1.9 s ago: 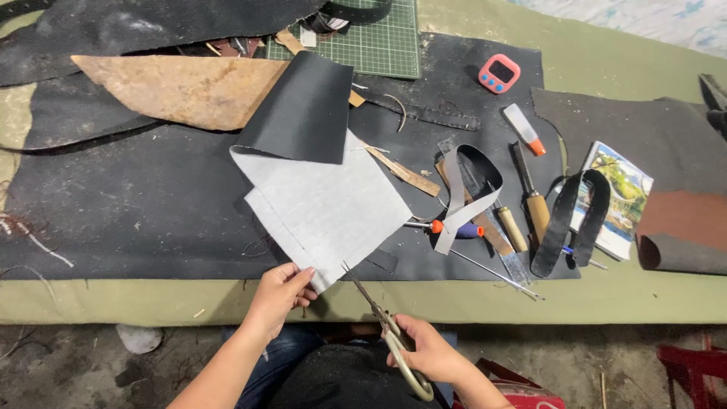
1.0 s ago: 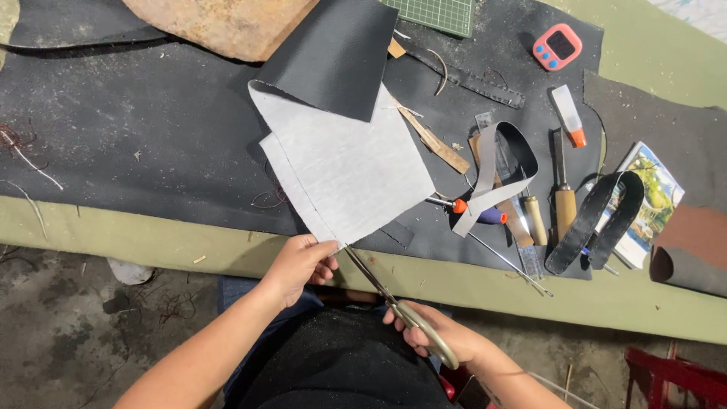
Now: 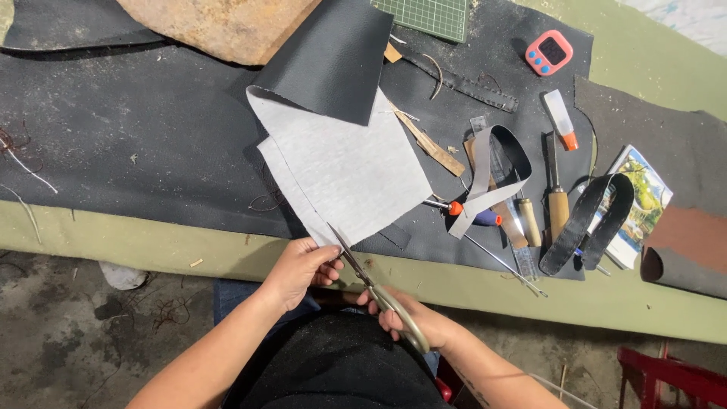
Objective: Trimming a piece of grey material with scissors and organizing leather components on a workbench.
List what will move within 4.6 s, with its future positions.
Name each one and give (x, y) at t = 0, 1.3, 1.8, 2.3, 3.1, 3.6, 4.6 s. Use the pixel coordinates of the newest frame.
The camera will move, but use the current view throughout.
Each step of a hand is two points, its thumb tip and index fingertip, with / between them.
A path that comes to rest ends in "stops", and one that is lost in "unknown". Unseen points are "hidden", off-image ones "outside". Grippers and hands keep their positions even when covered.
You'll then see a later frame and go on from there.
large metal scissors: (376, 291) (376, 289) (370, 279) (371, 281) (375, 284) (370, 278) (371, 276)
left hand: (340, 249)/(340, 255) (341, 248)/(341, 254) (342, 251)/(341, 259) (343, 251)/(341, 261) (327, 230)/(322, 242) (335, 235)/(333, 243) (336, 237)/(335, 245)
right hand: (389, 316)/(361, 303) (379, 302)/(370, 312) (386, 291)/(357, 303) (378, 288)/(369, 310) (373, 317)/(362, 296) (386, 304)/(357, 292) (369, 287)/(367, 293)

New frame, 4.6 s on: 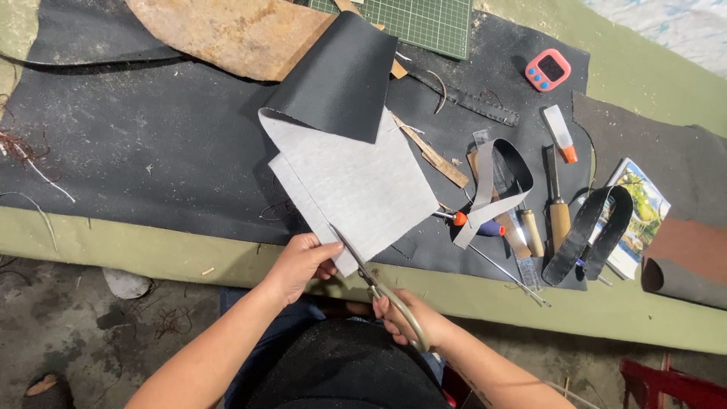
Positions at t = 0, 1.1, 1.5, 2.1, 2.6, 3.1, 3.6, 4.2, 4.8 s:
large metal scissors: (376, 286) (373, 279) (375, 280) (381, 288) (378, 273) (375, 270) (375, 270) (375, 268) (369, 256)
left hand: (342, 247)/(341, 256) (340, 242)/(342, 248) (342, 243)/(342, 251) (334, 229)/(318, 238) (333, 229)/(329, 235) (338, 228)/(329, 236) (337, 230)/(330, 237) (324, 211)/(319, 220) (323, 213)/(319, 217)
right hand: (375, 296)/(372, 303) (381, 289)/(369, 304) (368, 282)/(371, 297) (378, 296)/(379, 315) (381, 288)/(360, 294) (379, 270)/(368, 295) (368, 265)/(369, 299) (377, 274)/(360, 292) (373, 257)/(365, 283)

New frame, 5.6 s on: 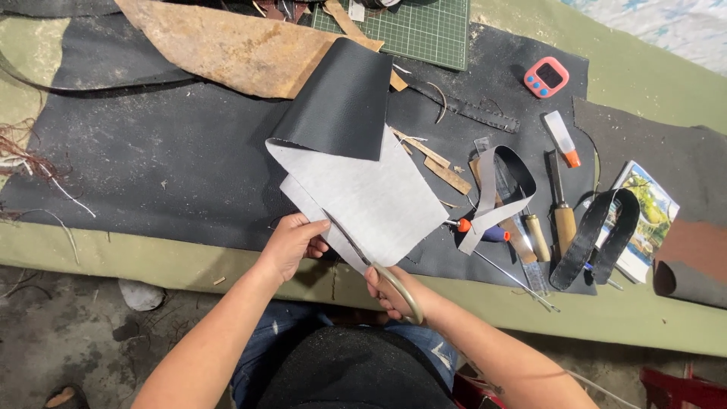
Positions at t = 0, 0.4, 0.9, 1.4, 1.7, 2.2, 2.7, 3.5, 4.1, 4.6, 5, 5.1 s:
large metal scissors: (376, 268) (375, 272) (373, 255) (369, 253) (371, 255) (371, 252) (365, 245) (370, 247) (365, 240) (356, 228) stops
left hand: (331, 222)/(325, 228) (326, 214)/(320, 221) (329, 216)/(327, 220) (330, 217)/(326, 221) (329, 217)/(326, 222) (327, 209)/(321, 219) (326, 212)/(323, 220) (331, 213)/(324, 222) (313, 194)/(313, 202) stops
right hand: (365, 264)/(371, 296) (367, 291)/(366, 289) (382, 264)/(361, 267) (372, 252)/(367, 265) (368, 249)/(365, 264) (378, 252)/(370, 259) (373, 242)/(362, 249) (361, 242)/(368, 279) (366, 236)/(359, 270) (359, 225)/(349, 255) (354, 223)/(352, 258) (353, 222)/(352, 258)

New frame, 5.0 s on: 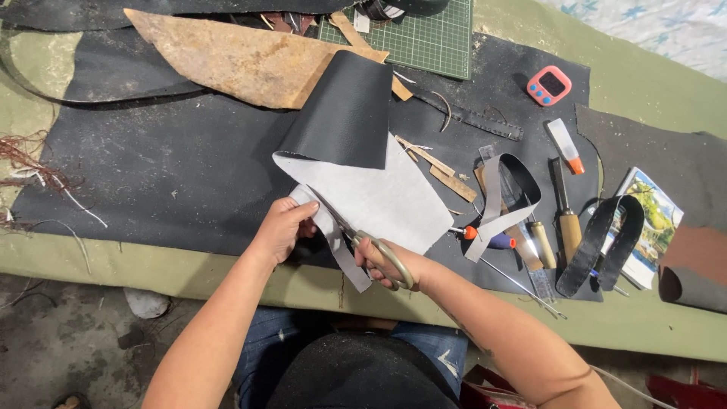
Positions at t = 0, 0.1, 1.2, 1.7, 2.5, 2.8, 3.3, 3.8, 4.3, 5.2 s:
large metal scissors: (362, 237) (362, 238) (364, 251) (365, 251) (369, 253) (366, 246) (360, 238) (360, 240) (362, 240) (367, 237)
left hand: (322, 204)/(318, 210) (322, 204)/(319, 211) (318, 201)/(317, 203) (320, 200)/(318, 202) (315, 202)/(311, 206) (315, 202)/(311, 209) (319, 204)/(314, 214) (320, 205)/(317, 212) (320, 208)/(321, 212) (325, 219)/(327, 214)
right hand: (362, 233)/(360, 267) (361, 232)/(359, 267) (356, 253)/(364, 279) (352, 261)/(364, 273) (357, 266)/(363, 273) (365, 252)/(358, 267) (374, 242)/(356, 265) (365, 235)/(363, 270) (358, 235)/(360, 265) (371, 236)/(355, 259)

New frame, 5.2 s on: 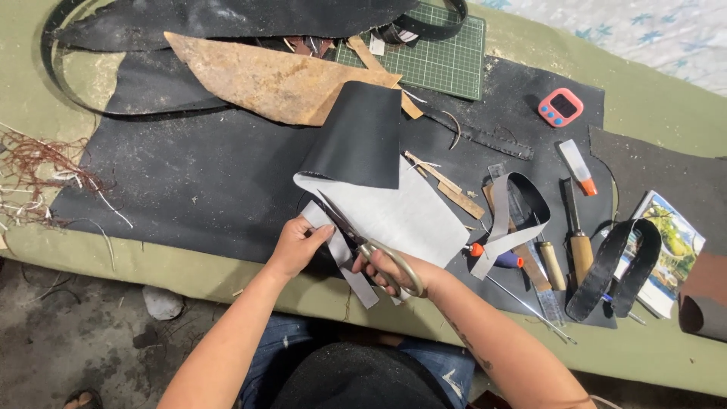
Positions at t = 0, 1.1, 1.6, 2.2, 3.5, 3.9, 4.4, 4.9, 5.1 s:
grey and black leather sheet: (369, 200) (383, 185) (382, 181) (384, 187) (388, 225) stops
black stitched strap with brown loop: (469, 133) (457, 125) (451, 100) (574, 79) hidden (616, 132) (448, 218) (398, 258) (440, 279)
left hand: (332, 229)/(335, 224) (341, 235)/(328, 250) (344, 234)/(328, 251) (345, 233)/(329, 249) (446, 254)/(467, 252) (360, 155)/(386, 156) (336, 141)/(334, 147) (315, 173)/(329, 160) (378, 227)/(401, 205)
right hand: (374, 246)/(358, 269) (488, 135)/(498, 124) (498, 115)/(508, 122) (706, 52)/outside unknown

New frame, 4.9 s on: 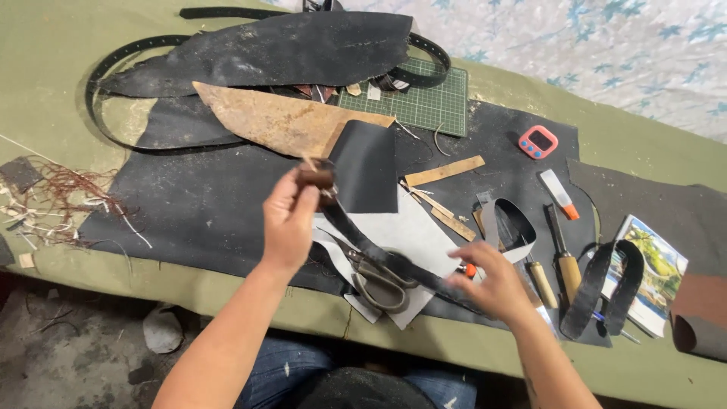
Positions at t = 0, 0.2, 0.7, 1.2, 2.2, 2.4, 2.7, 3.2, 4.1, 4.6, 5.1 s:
black stitched strap with brown loop: (392, 264) (427, 278) (451, 289) (388, 281) (385, 306) (364, 350) (333, 334) (338, 333) (165, 291) (6, 295) (0, 291)
left hand: (319, 186)/(331, 176) (374, 231)/(393, 211) (416, 282)/(424, 249) (381, 241)/(393, 214) (362, 233)/(383, 211) (375, 240)/(397, 247) (390, 255)/(404, 271) (394, 255)/(405, 270) (20, 215)/(25, 204) outside unknown
right hand: (444, 278)/(450, 255) (428, 245)/(421, 221) (436, 252)/(426, 240) (424, 256)/(417, 227) (404, 241)/(402, 230) (401, 222)/(399, 207) (396, 228)/(393, 229) (397, 229)/(397, 233) (396, 288)/(396, 273) (387, 302)/(389, 293) (387, 300)/(390, 293)

